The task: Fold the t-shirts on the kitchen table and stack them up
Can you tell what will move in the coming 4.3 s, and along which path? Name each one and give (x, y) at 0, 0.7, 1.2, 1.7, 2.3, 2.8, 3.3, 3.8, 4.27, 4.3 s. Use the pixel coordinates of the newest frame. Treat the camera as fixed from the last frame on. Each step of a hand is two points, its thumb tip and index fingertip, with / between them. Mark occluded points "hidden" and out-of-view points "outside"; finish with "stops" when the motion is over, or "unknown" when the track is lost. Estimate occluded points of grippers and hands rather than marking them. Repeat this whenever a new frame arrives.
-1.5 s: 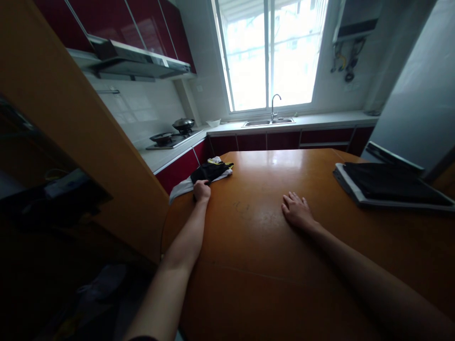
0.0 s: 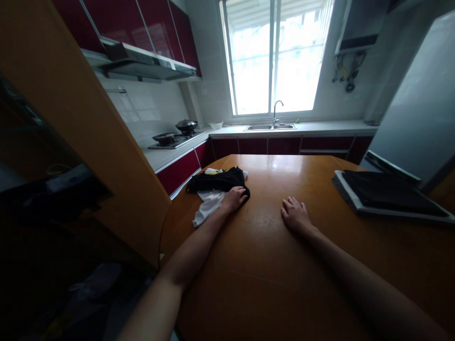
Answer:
black t-shirt with yellow and white print: (220, 181) (219, 181) (263, 183) (285, 186) (286, 188) (284, 192) (278, 197) (280, 207) (276, 212) (276, 213)
white t-shirt: (209, 204) (213, 196) (217, 186) (218, 188) (205, 184) stops
left hand: (244, 192)/(246, 189) (222, 196)/(221, 185) (219, 193)/(212, 182) (242, 189)/(245, 182) (224, 179)/(223, 175) (238, 178)/(238, 175) (264, 193)/(269, 193) (243, 203)/(245, 204) (250, 207)/(254, 200) (250, 207)/(254, 201)
right hand: (282, 209)/(283, 202) (241, 192)/(237, 189) (302, 188)/(296, 186) (301, 197)/(300, 190) (296, 201)/(295, 195) (287, 208)/(288, 207) (305, 206)/(307, 205) (293, 244)/(287, 244) (299, 244)/(296, 234) (299, 244)/(296, 235)

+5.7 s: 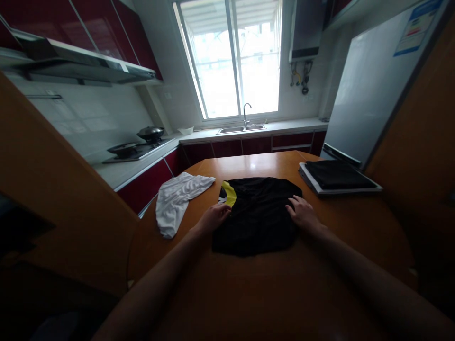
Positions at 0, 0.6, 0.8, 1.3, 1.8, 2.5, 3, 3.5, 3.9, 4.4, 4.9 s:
black t-shirt with yellow and white print: (257, 215) (255, 216) (256, 218) (257, 216) (258, 221) (255, 226) (253, 231) (254, 234) (255, 222) (258, 217) (258, 214)
left hand: (231, 210)/(231, 212) (229, 210)/(226, 213) (228, 211)/(226, 210) (220, 206)/(221, 201) (219, 202)/(220, 199) (225, 231)/(210, 245) (216, 199)/(216, 198) (231, 186)/(230, 187) (230, 173)/(228, 174) (225, 178)/(223, 177) (235, 180)/(232, 176)
right hand: (287, 206)/(288, 200) (277, 225)/(273, 213) (281, 219)/(276, 212) (262, 253)/(256, 247) (272, 227)/(272, 229) (279, 219)/(290, 230) (278, 193)/(275, 192) (272, 188)/(272, 189) (287, 170)/(287, 171) (284, 171)/(284, 171) (272, 173)/(277, 169)

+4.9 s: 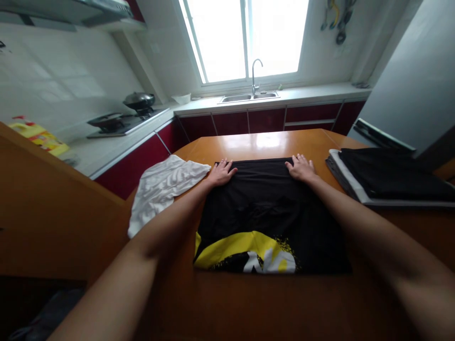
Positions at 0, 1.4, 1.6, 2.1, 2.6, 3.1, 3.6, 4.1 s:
black t-shirt with yellow and white print: (264, 214) (271, 303) (267, 305) (268, 275) (267, 284) (265, 280) (269, 288) (272, 303)
left hand: (236, 170)/(233, 162) outside outside (222, 281)/(230, 263) (139, 290)/(145, 263) (203, 309)/(213, 275) outside/(230, 310) outside
right hand: (286, 162)/(292, 156) outside outside (314, 284)/(312, 280) (450, 301)/(450, 301) (422, 340)/(395, 313) outside/(415, 317) outside

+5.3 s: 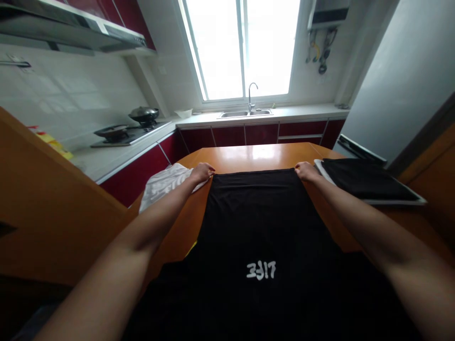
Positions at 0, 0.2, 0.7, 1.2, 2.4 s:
black t-shirt with yellow and white print: (260, 256) (260, 253) (260, 249) (259, 244) (258, 242)
left hand: (216, 175)/(215, 173) (219, 176)/(218, 175) (219, 168)/(214, 168) (221, 166)/(217, 166) (254, 180)/(254, 171)
right hand: (294, 170)/(294, 169) (292, 169)/(291, 168) (290, 161)/(293, 161) (290, 160)/(294, 159) (255, 180)/(255, 172)

